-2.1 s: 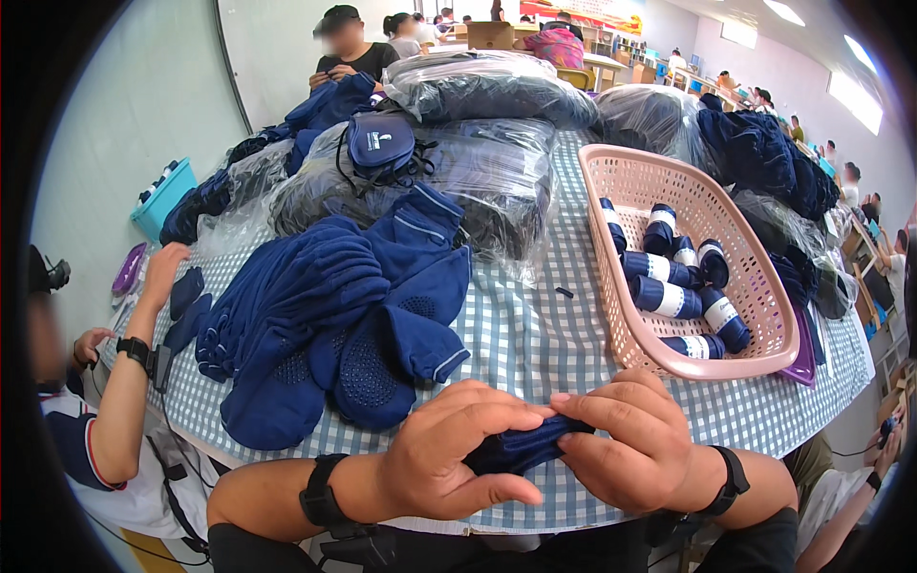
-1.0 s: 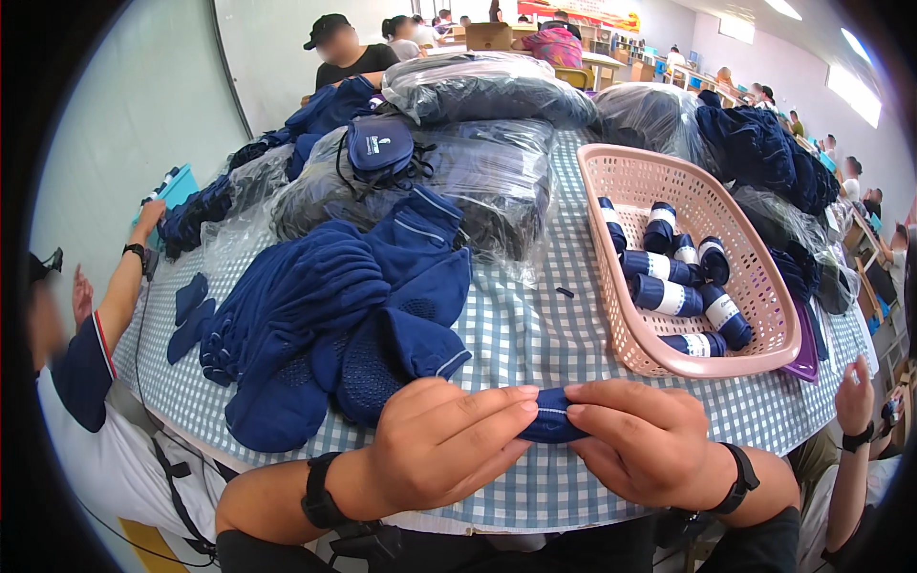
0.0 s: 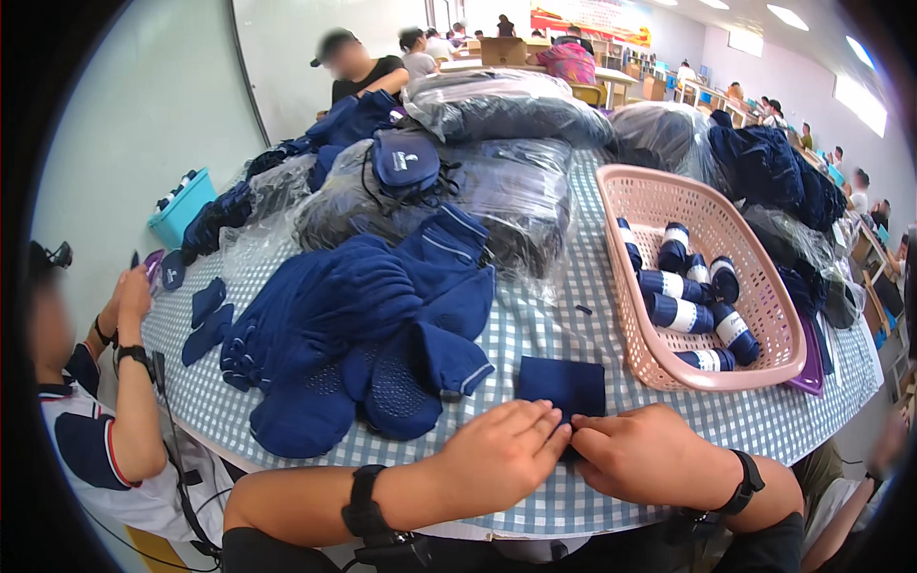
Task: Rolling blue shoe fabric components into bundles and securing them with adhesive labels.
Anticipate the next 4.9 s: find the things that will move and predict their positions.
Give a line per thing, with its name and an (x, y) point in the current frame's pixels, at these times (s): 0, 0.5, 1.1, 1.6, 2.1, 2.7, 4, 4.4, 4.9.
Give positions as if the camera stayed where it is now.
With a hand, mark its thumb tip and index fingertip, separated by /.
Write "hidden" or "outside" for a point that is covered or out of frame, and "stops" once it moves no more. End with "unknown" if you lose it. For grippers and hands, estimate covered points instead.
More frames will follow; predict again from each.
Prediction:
folded navy socks with white stripe: (562, 398) (557, 404) (563, 405) (551, 406) (538, 382) (521, 341) (555, 378) (551, 378) (547, 371)
navy eye mask with black straps: (405, 160) (405, 160) (399, 168) (445, 176) (611, 510) (567, 475) (568, 442) (566, 447) (560, 433)
left hand: (542, 456)/(559, 428) (557, 461)/(561, 434) (568, 460)/(565, 447) (553, 440)/(557, 414) (506, 359)/(503, 332) (478, 337)/(481, 309) (516, 438)/(543, 398) (525, 437)/(540, 396) (529, 414)/(527, 385)
right hand: (589, 463)/(589, 439) (470, 258)/(473, 241) (441, 201)/(433, 186) (518, 126)/(516, 94) (645, 390)/(637, 363) (565, 427)/(572, 400) (582, 505)/(547, 476) (560, 519)/(542, 505) (562, 480)/(562, 443)

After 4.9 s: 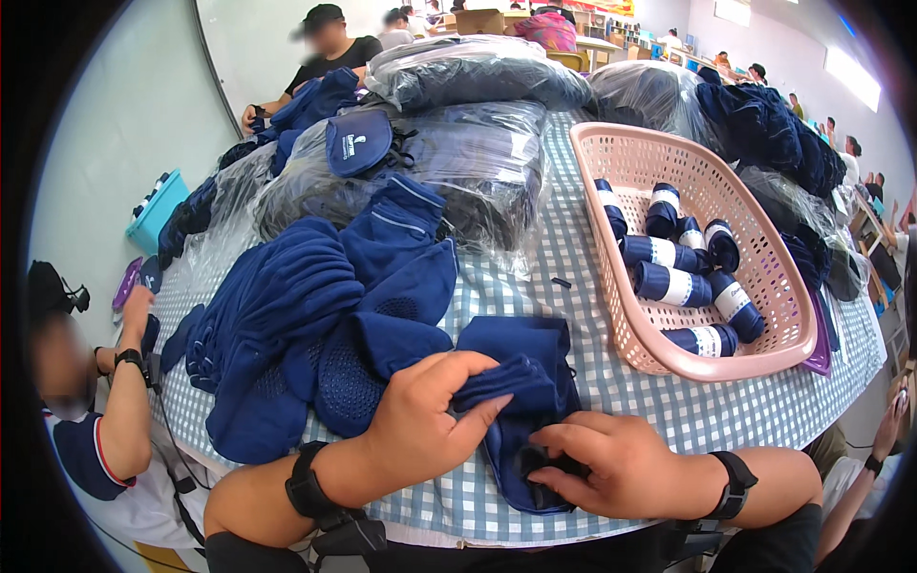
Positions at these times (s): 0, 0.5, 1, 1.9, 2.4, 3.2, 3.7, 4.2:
folded navy socks with white stripe: (513, 361) (497, 351) (467, 349) (492, 365) stops
navy eye mask with black straps: (533, 434) (530, 430) (534, 431) (546, 427) (551, 429) (555, 432) (562, 427) (562, 417)
left hand: (502, 408)/(497, 375) (475, 383)/(457, 347) (467, 401)/(475, 357) (506, 480)/(508, 457) (514, 496)/(524, 458) (524, 509)/(526, 467) (528, 525)/(537, 473) (533, 514)/(539, 470)
right hand: (541, 481)/(540, 440) (538, 485)/(565, 457) (558, 492)/(546, 476) (545, 504)/(540, 471) (549, 478)/(547, 451) (569, 489)/(552, 471) (568, 460)/(569, 422) (559, 479)/(545, 446)

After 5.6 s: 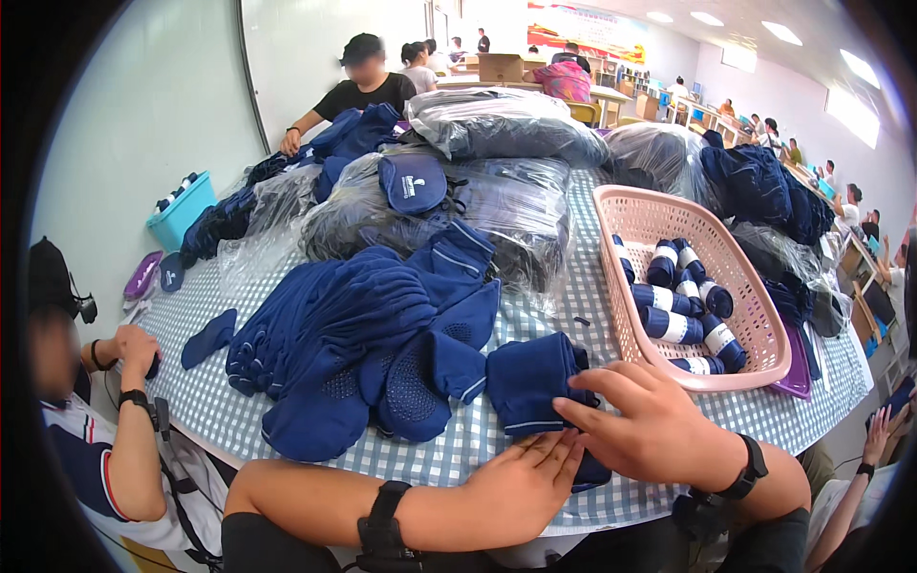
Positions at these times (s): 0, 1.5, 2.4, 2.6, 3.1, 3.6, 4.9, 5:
folded navy socks with white stripe: (533, 382) (556, 397) (684, 374) (723, 359) (715, 436) (688, 399) (612, 437) (596, 443)
navy eye mask with black straps: (587, 458) (580, 469) (592, 455) (592, 449) (589, 440) (592, 444) (604, 393) (604, 393)
left hand: (558, 495)/(572, 449) (546, 503)/(551, 474) (567, 480)/(566, 426) (566, 478)/(564, 424) (583, 477)/(583, 385) (586, 500)/(599, 452) (584, 499)/(597, 457) (572, 493)/(579, 455)
right hand: (590, 442)/(566, 406) (601, 458)/(586, 427) (726, 409)/(729, 356) (765, 400)/(772, 330) (768, 406)/(735, 372) (756, 382)/(737, 331) (648, 462)/(652, 415) (639, 470)/(640, 426)

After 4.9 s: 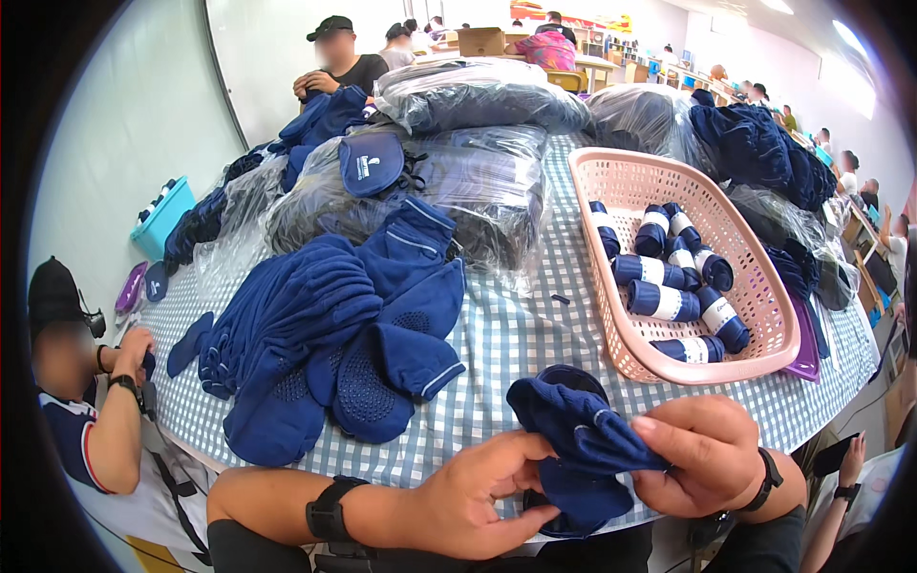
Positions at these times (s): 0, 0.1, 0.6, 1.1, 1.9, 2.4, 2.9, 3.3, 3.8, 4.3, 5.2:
folded navy socks with white stripe: (585, 444) (569, 448) (557, 452) (651, 381) (571, 423) (571, 446) (645, 404) stops
navy eye mask with black straps: (573, 390) (573, 390) (573, 390) (569, 450) (531, 453) (526, 433) stops
left hand: (557, 509)/(571, 463) (547, 499)/(554, 457) (556, 502)/(540, 452) (539, 464)/(537, 447) (484, 456)/(502, 449) (489, 476)/(500, 452) (508, 477)/(500, 447) (490, 501)/(482, 468) (498, 495)/(514, 475) (505, 497)/(521, 481) (509, 471)/(522, 459)
right hand: (630, 470)/(631, 421) (620, 479)/(617, 433) (573, 517)/(591, 453) (673, 433)/(712, 389) (627, 457)/(637, 430) (599, 482)/(580, 461) (602, 474)/(591, 438) (588, 470)/(567, 416) (577, 469)/(545, 439) (575, 476)/(534, 438) (582, 481)/(539, 455)

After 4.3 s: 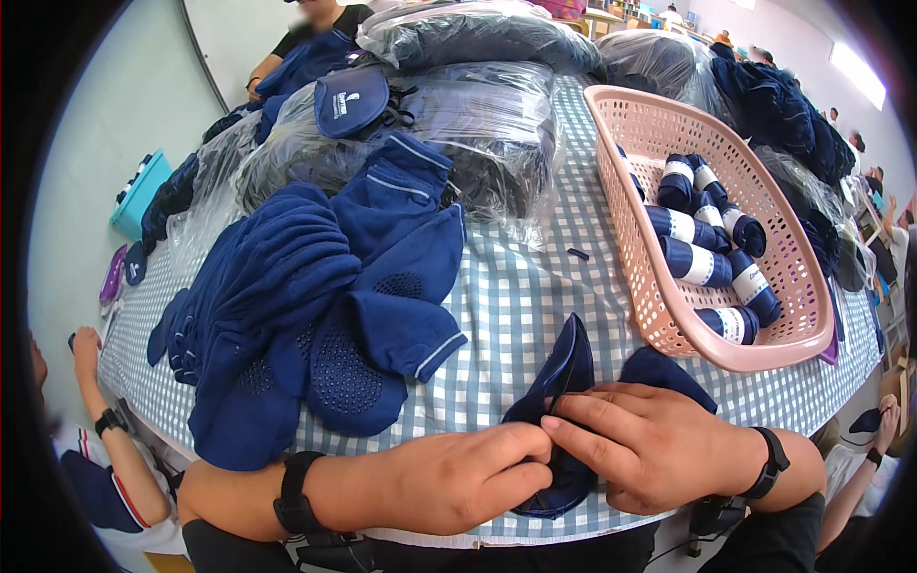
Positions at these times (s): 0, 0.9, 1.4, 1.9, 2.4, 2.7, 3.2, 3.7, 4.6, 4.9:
folded navy socks with white stripe: (665, 384) (665, 384) (665, 384) (646, 415) (641, 409) (573, 407) (574, 404) (561, 381) (558, 425) (552, 427)
navy eye mask with black straps: (555, 418) (548, 414) (552, 413) (556, 412) (556, 411) (547, 415) (534, 416) (544, 461) (550, 377) (549, 372)
left hand: (517, 493)/(535, 474) (521, 461)/(536, 447) (508, 475)/(548, 418) (510, 483)/(562, 416) (516, 486)/(559, 423) (517, 484)/(542, 435) (508, 454)/(519, 434) (503, 477)/(527, 447) (493, 477)/(499, 468) (484, 457)/(498, 436)
right hand: (597, 467)/(552, 427) (603, 472)/(555, 444) (598, 471)/(562, 440) (639, 471)/(607, 428) (665, 458)/(659, 416) (586, 466)/(589, 447) (606, 462)/(601, 422) (592, 443)/(588, 422) (550, 507)/(557, 475) (548, 514)/(536, 476)

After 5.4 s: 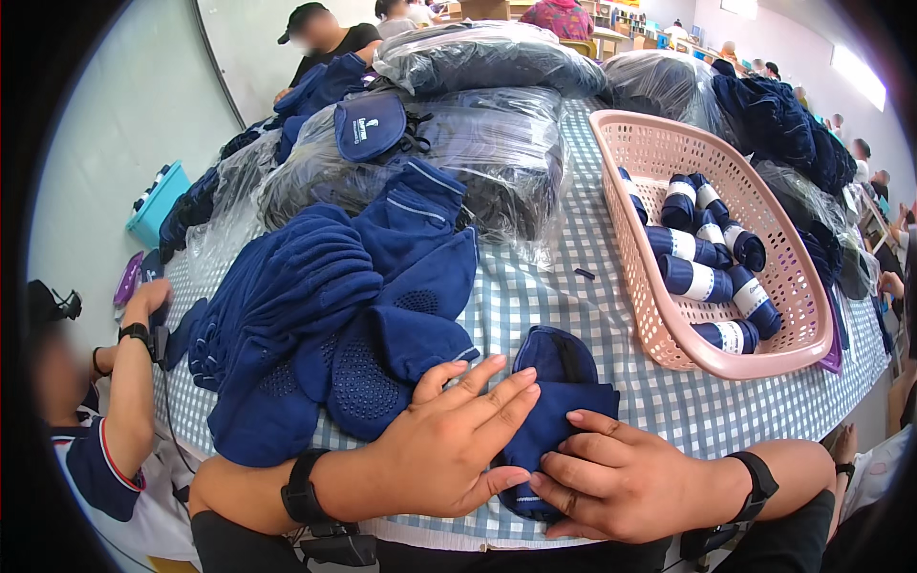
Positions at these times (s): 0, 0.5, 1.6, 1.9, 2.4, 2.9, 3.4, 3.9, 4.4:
folded navy socks with white stripe: (559, 435) (559, 434) (559, 436) (559, 437) (558, 443) (550, 451) (547, 450) (547, 445) (544, 433)
left hand: (529, 481)/(530, 394) (524, 471)/(522, 395) (527, 511)/(537, 482) (520, 501)/(541, 486) (519, 506)/(534, 494) (511, 526)/(528, 510) (515, 538)/(531, 521) (518, 522)/(539, 509) (519, 498)/(534, 475)
right hand: (554, 534)/(540, 483) (557, 533)/(542, 472) (562, 525)/(567, 476) (564, 521)/(572, 485) (582, 508)/(566, 495) (575, 513)/(562, 499) (582, 533)/(564, 503) (573, 507)/(571, 495) (568, 496)/(571, 471)

